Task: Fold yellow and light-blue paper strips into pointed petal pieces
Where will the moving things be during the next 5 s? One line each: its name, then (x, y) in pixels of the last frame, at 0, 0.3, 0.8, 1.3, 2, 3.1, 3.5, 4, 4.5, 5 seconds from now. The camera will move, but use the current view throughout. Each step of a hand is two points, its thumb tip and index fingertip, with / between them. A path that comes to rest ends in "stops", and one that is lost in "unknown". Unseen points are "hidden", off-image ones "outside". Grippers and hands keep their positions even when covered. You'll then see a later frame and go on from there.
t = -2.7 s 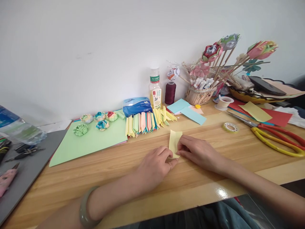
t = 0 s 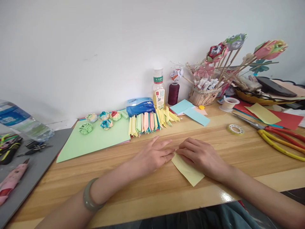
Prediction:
yellow paper strip: (188, 169) (188, 169) (188, 169) (188, 168) (175, 148) (173, 148) (173, 147) (175, 151) (183, 166) (182, 168)
left hand: (166, 158)/(175, 156) (165, 157)/(175, 157) (164, 157)/(175, 157) (154, 156)/(175, 160) (171, 162)/(171, 162) (171, 165)/(173, 162) (172, 165)/(171, 166) (168, 159)/(170, 155) (168, 159)/(171, 156) (169, 159)/(173, 154)
right hand: (180, 153)/(177, 153) (180, 153)/(177, 155) (184, 153)/(177, 154) (205, 167)/(196, 170) (182, 157)/(180, 161) (181, 155)/(181, 159) (181, 153)/(180, 156) (179, 171)/(175, 166) (179, 148)/(181, 150) (180, 155)/(176, 156)

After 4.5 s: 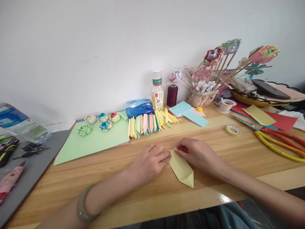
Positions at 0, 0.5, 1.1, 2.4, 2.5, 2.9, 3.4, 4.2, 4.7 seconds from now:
yellow paper strip: (182, 167) (181, 170) (182, 170) (178, 157) (178, 157) (178, 156) (177, 157) (179, 156) (180, 159)
left hand: (167, 160)/(170, 157) (168, 161)/(172, 156) (167, 160)/(173, 156) (171, 163)/(170, 165) (171, 164)/(170, 166) (169, 159)/(169, 164) (169, 159)/(168, 164) (172, 165)/(176, 163) (166, 162)/(166, 163)
right hand: (178, 149)/(180, 152) (179, 157)/(175, 157) (182, 159)/(178, 161) (192, 160)/(190, 164) (191, 159)/(191, 164) (190, 157)/(190, 162) (190, 156)/(191, 162) (201, 168)/(187, 162) (204, 177)/(189, 170)

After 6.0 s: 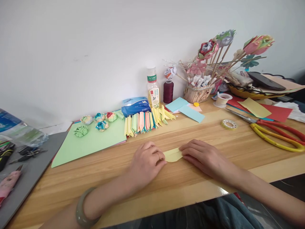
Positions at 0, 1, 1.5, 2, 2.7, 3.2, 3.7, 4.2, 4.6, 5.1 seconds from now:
left hand: (166, 160)/(165, 162) (162, 156)/(163, 160) (163, 156)/(166, 155) (163, 162)/(170, 157) (163, 167)/(168, 156) (164, 165)/(169, 156) (169, 158)/(164, 159) (165, 152)/(164, 156) (163, 151)/(159, 155) (159, 152)/(162, 149)
right hand: (185, 155)/(183, 158) (181, 149)/(184, 156) (182, 150)/(184, 154) (189, 148)/(188, 152) (183, 174)/(176, 155) (181, 167)/(175, 151) (181, 156)/(176, 155) (176, 147)/(179, 152) (174, 146)/(178, 147) (179, 142)/(182, 144)

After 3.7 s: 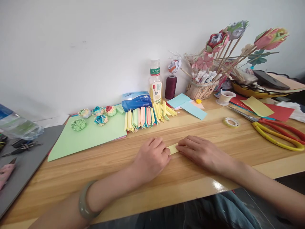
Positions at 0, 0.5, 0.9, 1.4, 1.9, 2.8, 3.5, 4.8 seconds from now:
yellow paper strip: (173, 149) (172, 148) (172, 148) (173, 147) (170, 148) (177, 156) (232, 45) (170, 113)
left hand: (171, 154)/(166, 155) (167, 148)/(166, 153) (164, 147)/(160, 151) (160, 148)/(164, 145) (161, 148)/(163, 147) (169, 156)/(167, 158) (171, 148)/(164, 148) (160, 137)/(165, 131)
right hand: (183, 152)/(178, 151) (178, 143)/(180, 148) (176, 142)/(179, 143) (181, 138)/(184, 141) (179, 146)/(174, 144) (188, 153)/(188, 161) (235, 78)/(226, 67) (175, 118)/(170, 105)

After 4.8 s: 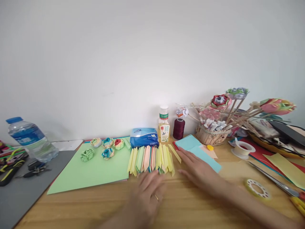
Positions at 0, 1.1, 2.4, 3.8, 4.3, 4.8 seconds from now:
light-blue paper strip: (207, 159) (206, 155) outside outside (191, 228) outside
left hand: (161, 194)/(168, 186) (181, 194)/(181, 182) outside (168, 227)/outside outside outside
right hand: (180, 167)/(175, 150) (186, 155)/(181, 146) outside (203, 222)/outside outside/(201, 221) outside

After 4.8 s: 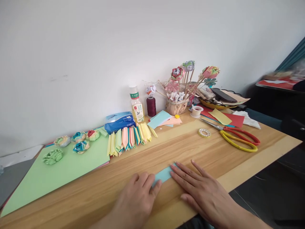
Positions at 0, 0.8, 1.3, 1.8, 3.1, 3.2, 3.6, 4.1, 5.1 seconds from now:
light-blue paper strip: (164, 174) (163, 174) (166, 170) (161, 165) (162, 159) (162, 156) (162, 156) (160, 155) (165, 153)
left hand: (153, 191)/(160, 181) (144, 191)/(156, 183) (146, 173)/(156, 169) (162, 176)/(168, 176) (152, 171)/(158, 171) (152, 172)/(157, 173) (153, 173)/(156, 169) (154, 175)/(156, 173) (156, 175)/(160, 172)
right hand: (181, 195)/(168, 174) (186, 199)/(172, 173) (176, 171)/(173, 167) (174, 188)/(166, 181) (166, 167)/(163, 172) (169, 166)/(165, 172) (166, 167)/(164, 172) (165, 163)/(165, 168) (170, 159)/(168, 163)

